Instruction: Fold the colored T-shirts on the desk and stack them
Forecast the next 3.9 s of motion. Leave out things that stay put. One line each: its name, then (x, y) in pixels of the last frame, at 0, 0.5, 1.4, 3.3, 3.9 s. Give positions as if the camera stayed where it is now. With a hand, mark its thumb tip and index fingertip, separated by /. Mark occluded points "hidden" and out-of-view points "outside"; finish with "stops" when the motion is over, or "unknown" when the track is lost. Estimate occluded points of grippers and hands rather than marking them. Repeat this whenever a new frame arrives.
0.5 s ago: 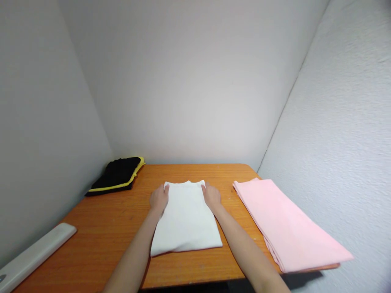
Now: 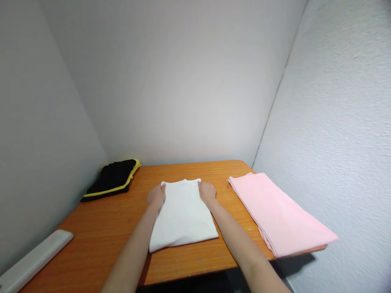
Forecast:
white T-shirt: (183, 213) (184, 212) (182, 207) (252, 221) (295, 210)
left hand: (165, 184)/(163, 190) (154, 217)/(151, 224) (181, 222)/(180, 208) unknown
right hand: (199, 182)/(202, 186) (214, 210)/(219, 220) (186, 225)/(188, 208) (273, 234)/(277, 237) (331, 218)/(333, 218)

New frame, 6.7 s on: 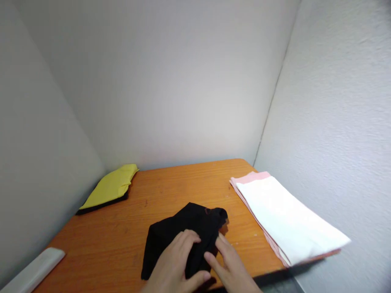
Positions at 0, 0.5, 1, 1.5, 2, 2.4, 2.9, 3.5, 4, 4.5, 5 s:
black T-shirt with heart print: (183, 232) (185, 241) outside (168, 286) (186, 246) (183, 220) stops
left hand: (201, 269)/(201, 243) (176, 251)/(176, 240) unknown
right hand: (209, 256)/(205, 231) (204, 261)/(201, 232) (289, 260)/(290, 276) (260, 195)/(248, 185) (199, 197)/(199, 187) (195, 187)/(197, 179) unknown

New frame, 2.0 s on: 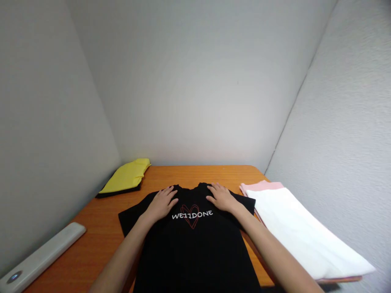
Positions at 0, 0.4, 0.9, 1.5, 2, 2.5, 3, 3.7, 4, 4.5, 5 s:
black T-shirt with heart print: (194, 240) (192, 215) (192, 215) (192, 215) (192, 215) (192, 215) (192, 215) (192, 218) (191, 216) (200, 219) (183, 223)
left hand: (177, 200)/(177, 193) (181, 190)/(179, 182) (181, 186)/(180, 179) (191, 189)/(187, 181) (191, 191)/(187, 183) (185, 191)/(184, 184) (169, 203)/(164, 193) (248, 248)/(243, 241) (240, 237)/(236, 229) (248, 246)/(251, 249) (188, 243)/(182, 259)
right hand: (208, 197)/(208, 187) (203, 187)/(207, 179) unknown

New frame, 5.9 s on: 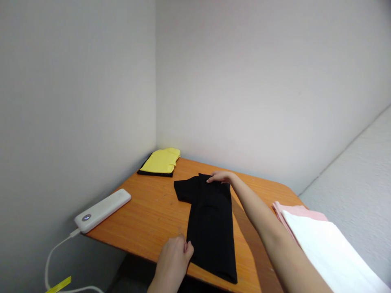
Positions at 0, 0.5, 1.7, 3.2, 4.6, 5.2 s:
black T-shirt with heart print: (212, 224) (209, 226) (209, 224) (210, 224) (221, 235) (229, 255)
left hand: (187, 243)/(186, 256) (185, 242)/(183, 255) (180, 184)/(173, 192) (205, 190)/(212, 189) (205, 263)/(210, 230) (203, 290)/(213, 283)
right hand: (207, 183)/(209, 183) (188, 173)/(187, 179) (196, 202)/(203, 180) (199, 234)/(199, 206) outside/(235, 265) outside

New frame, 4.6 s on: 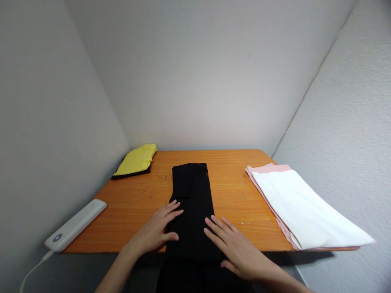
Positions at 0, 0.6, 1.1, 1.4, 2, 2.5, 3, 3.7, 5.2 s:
black T-shirt with heart print: (192, 212) (201, 226) (198, 212) (198, 212) (198, 205) (213, 206) (307, 198) (301, 207) hidden
left hand: (179, 240)/(183, 211) (180, 261)/(190, 252) (179, 214)/(176, 227) (181, 207)/(175, 213) (187, 196)/(178, 207) (204, 191)/(195, 198) (298, 187)/(283, 187) (289, 196)/(281, 197) (143, 165)/(141, 163)
right hand: (227, 262)/(206, 232) (235, 256)/(227, 255) (214, 201)/(220, 207) (215, 200)/(223, 204) (213, 200)/(222, 200) (231, 197)/(235, 198) (327, 183)/(328, 188) (317, 202)/(322, 207) unknown

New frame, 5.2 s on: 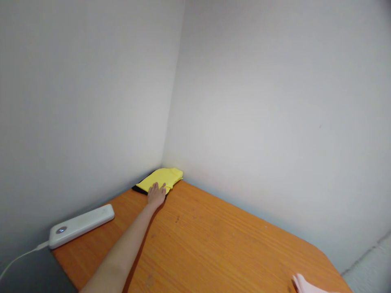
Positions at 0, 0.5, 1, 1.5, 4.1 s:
yellow T-shirt: (160, 179) (171, 169) (197, 259) (186, 243) outside
left hand: (164, 189)/(164, 185) (169, 162)/(174, 164) (172, 240)/(179, 241) outside/(206, 276) (158, 254)/(164, 228)

